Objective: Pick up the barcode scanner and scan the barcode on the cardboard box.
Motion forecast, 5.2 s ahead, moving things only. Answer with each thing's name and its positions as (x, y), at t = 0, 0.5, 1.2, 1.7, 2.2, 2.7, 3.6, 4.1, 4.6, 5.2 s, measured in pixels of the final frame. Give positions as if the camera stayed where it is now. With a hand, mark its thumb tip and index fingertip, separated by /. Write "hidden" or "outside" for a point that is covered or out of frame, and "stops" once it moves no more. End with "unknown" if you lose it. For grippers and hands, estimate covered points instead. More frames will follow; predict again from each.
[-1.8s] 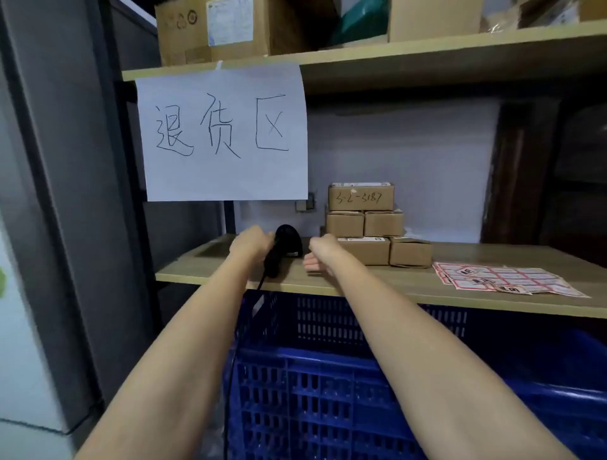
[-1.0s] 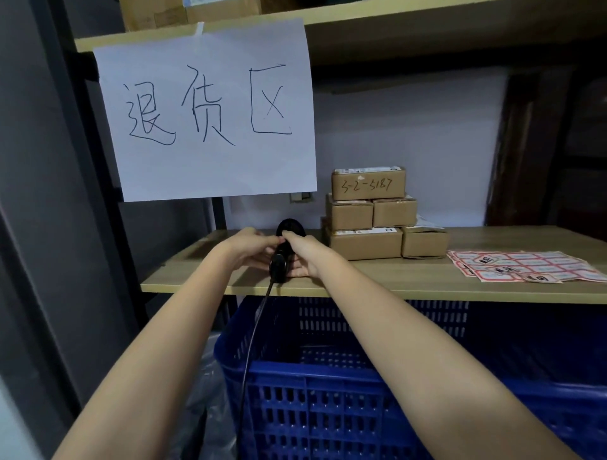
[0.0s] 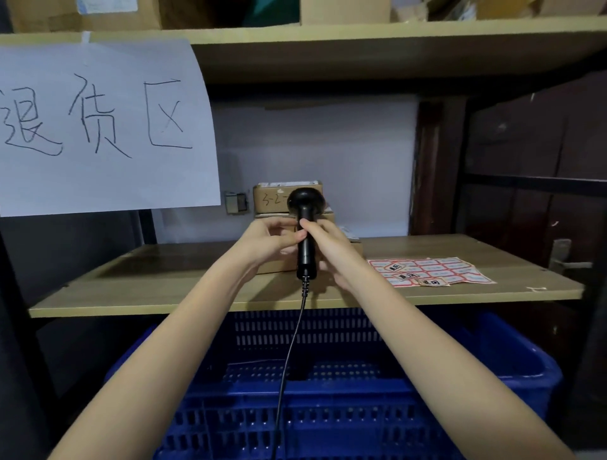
black barcode scanner: (306, 230) (334, 226) (320, 216) (319, 211) (355, 210) (360, 238) (358, 243) (375, 230) (375, 232) (358, 242)
cardboard box marked 3-2-5187: (283, 197) (283, 197) (283, 197) (283, 195) (303, 192) (313, 226) (321, 234) (322, 239) (320, 264) (316, 274)
left hand: (305, 236)/(300, 226) (285, 189)/(277, 196) (276, 184)/(267, 187) (277, 193)/(275, 190) (290, 211)/(273, 165) (302, 250)/(299, 187) (310, 259)/(309, 196) (312, 251)/(298, 205) (307, 268)/(289, 243) (305, 280)/(297, 264)
right hand: (300, 218)/(299, 223) (328, 218)/(326, 221) (301, 216)/(307, 215) (300, 215)/(308, 213) (343, 230)/(341, 218) (354, 260)/(356, 254) (361, 267)/(362, 262) (363, 249)/(352, 244) (355, 238)/(354, 239) (338, 242)/(345, 249)

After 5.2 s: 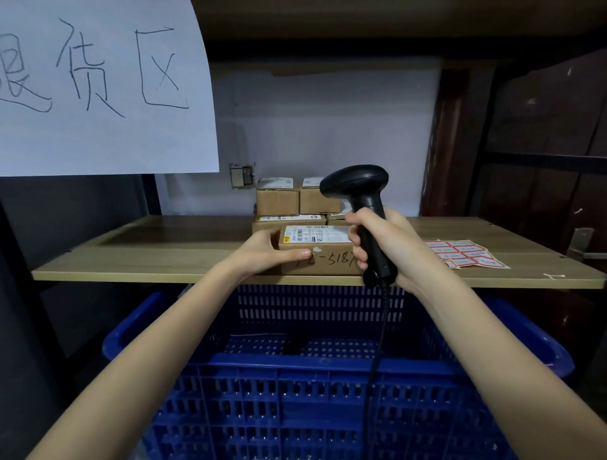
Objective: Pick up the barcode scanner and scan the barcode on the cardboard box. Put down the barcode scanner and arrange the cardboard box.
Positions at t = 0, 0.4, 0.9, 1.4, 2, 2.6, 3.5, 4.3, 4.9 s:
black barcode scanner: (365, 216) (301, 225) (236, 215) (211, 221) (212, 226) stops
left hand: (309, 255)/(302, 239) (267, 222)/(267, 211) (230, 232)/(220, 229) (204, 224)/(207, 232) (207, 224)/(206, 233) (201, 217)/(177, 234) (335, 248)/(322, 244) (307, 257)/(295, 229) (414, 227)/(412, 213)
right hand: (344, 216)/(351, 223) (292, 214)/(290, 222) (225, 199)/(229, 207) (211, 217)/(212, 221) (208, 223)/(221, 225) (224, 199)/(230, 200) (365, 223)/(351, 221) (330, 250)/(330, 237) (446, 243)/(450, 249)

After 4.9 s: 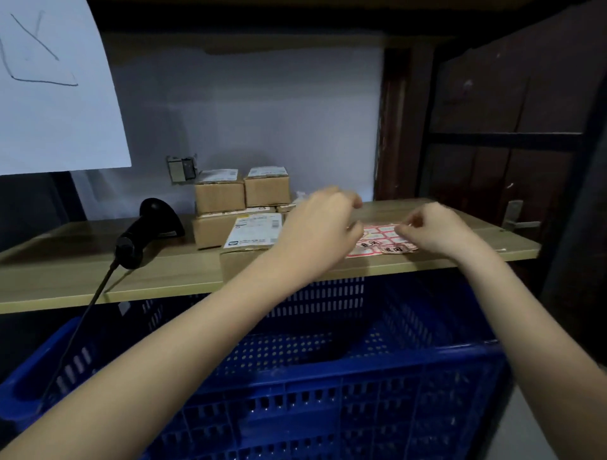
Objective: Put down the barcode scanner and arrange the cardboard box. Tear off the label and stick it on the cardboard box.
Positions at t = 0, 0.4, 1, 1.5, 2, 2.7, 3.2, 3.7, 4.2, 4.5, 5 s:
red-bordered label with black characters: (397, 249) (396, 250) (390, 223) (290, 252) (248, 258) (256, 265) (235, 256) (247, 256) (260, 264) (256, 271) (252, 270)
yellow label backing paper: hidden hidden hidden hidden hidden (263, 265) (317, 245) (311, 257) (301, 260) (290, 262) (290, 262)
left hand: (361, 215)/(359, 200) (386, 243)/(374, 236) (377, 219)/(374, 220) (281, 245)/(277, 244) (233, 247)/(223, 239) (254, 266)/(259, 266) (224, 249)/(232, 250) (237, 256)/(242, 257) (249, 264)/(248, 268) (266, 275)/(263, 273) (235, 264)/(235, 273)
right hand: (395, 228)/(400, 233) (401, 249)/(411, 251) (398, 220)/(403, 218) (301, 254)/(300, 271) (263, 263)/(258, 266) (265, 267)/(249, 271) (335, 249)/(327, 257) (327, 254)/(332, 262) (273, 254)/(265, 270) (271, 271)/(262, 273) (270, 268)/(263, 269)

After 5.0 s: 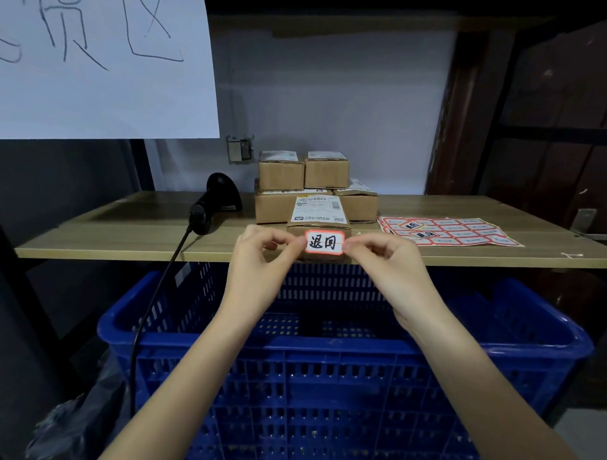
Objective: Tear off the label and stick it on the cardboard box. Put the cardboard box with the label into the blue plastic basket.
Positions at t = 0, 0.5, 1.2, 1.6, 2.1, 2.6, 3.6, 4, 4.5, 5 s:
cardboard box marked 3-2-5187: (319, 224) (319, 224) (319, 224) (319, 224) (319, 224) (319, 224) (393, 236) (481, 277) (494, 311) (481, 313)
red-bordered label with black characters: (324, 242) (321, 239) (321, 238) (322, 235) (323, 236) (323, 236) (390, 288) (482, 319) (511, 344) (484, 321)
left hand: (306, 236)/(307, 243) (310, 237)/(306, 242) (311, 234)/(305, 244) (322, 230)/(311, 216) (323, 233)/(313, 218) (281, 194)/(285, 184) (365, 255)/(361, 205) (445, 279)/(451, 249) (461, 303)/(473, 301) (451, 294)/(447, 300)
right hand: (340, 243)/(335, 242) (330, 238)/(329, 246) (332, 233)/(343, 249) (323, 228)/(334, 211) (324, 238)/(331, 217) (365, 198)/(355, 184) (426, 255)/(417, 218) (520, 280)/(504, 260) (516, 303)/(502, 305) (496, 287)/(493, 294)

